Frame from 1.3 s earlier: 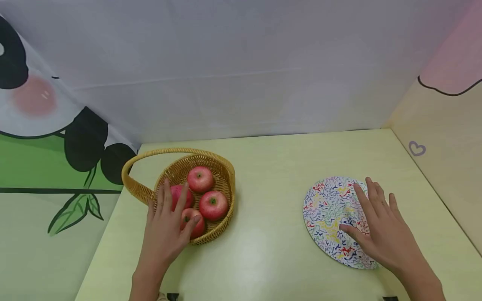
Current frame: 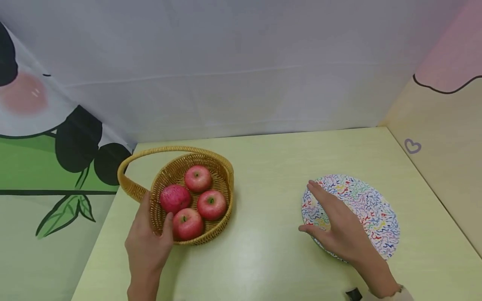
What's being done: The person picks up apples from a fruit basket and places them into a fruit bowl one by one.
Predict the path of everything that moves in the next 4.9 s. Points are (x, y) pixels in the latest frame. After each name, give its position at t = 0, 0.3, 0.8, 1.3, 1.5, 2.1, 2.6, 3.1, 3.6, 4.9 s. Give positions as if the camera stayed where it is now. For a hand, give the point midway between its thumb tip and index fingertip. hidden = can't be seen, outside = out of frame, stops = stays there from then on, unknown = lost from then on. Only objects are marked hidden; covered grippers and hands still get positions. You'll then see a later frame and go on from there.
left hand: (154, 202) (151, 205) (149, 210) (147, 213) (145, 214) (145, 217) (145, 216) stops
right hand: (297, 207) (286, 205) (268, 202) (250, 204) (241, 208) (216, 211) (201, 206) (194, 204) stops

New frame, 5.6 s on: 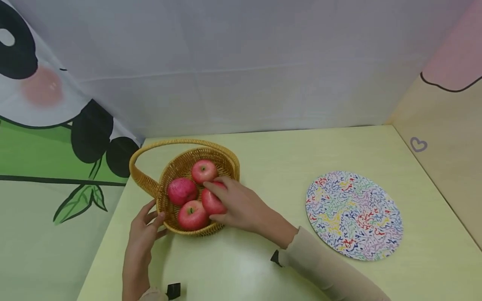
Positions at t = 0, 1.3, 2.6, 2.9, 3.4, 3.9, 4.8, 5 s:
red apple: (215, 198) (261, 191) (332, 183) (345, 185) (358, 191) (356, 193) stops
right hand: (202, 200) (249, 189) (322, 177) (335, 179) (349, 184) (348, 186) (331, 173) (308, 174)

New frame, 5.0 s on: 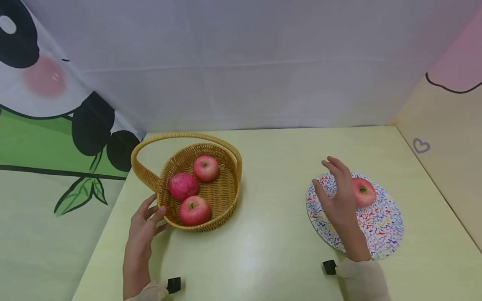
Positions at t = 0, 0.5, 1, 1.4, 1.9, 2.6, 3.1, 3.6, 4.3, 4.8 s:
right hand: (311, 172) (261, 180) (223, 187) (207, 190) (196, 199) (193, 204) (191, 205) (189, 211) stops

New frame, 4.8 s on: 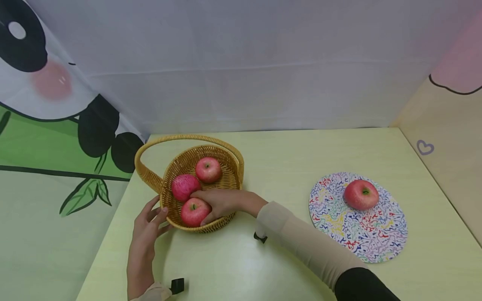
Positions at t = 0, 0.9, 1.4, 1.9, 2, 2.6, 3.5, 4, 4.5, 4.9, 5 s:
red apple: (195, 212) (196, 212) (197, 208) (199, 203) (200, 203) (207, 201) (241, 197) (262, 198) (279, 195) (296, 193) (300, 192)
right hand: (190, 214) (189, 212) (190, 207) (192, 203) (193, 201) (201, 200) (235, 197) (256, 198) (274, 195) (291, 193) (294, 193)

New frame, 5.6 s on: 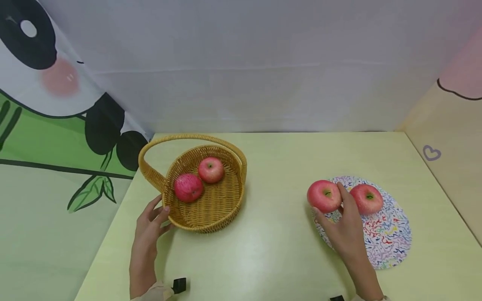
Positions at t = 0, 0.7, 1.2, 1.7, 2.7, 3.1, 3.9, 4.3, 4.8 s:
red apple: (324, 196) (330, 200) stops
right hand: (318, 196) (324, 198) (326, 199) (327, 200) (332, 202) (335, 197) (306, 195) (286, 196) (263, 194)

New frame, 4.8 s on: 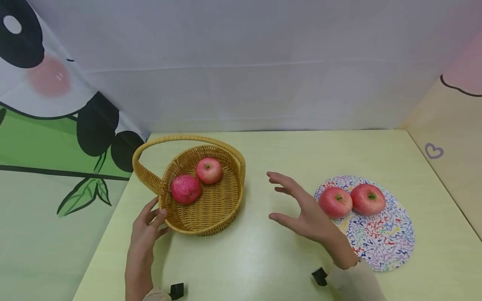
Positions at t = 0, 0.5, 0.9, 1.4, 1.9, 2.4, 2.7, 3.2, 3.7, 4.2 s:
right hand: (263, 197) (248, 197) (229, 196) (215, 185) (208, 172) (206, 167) stops

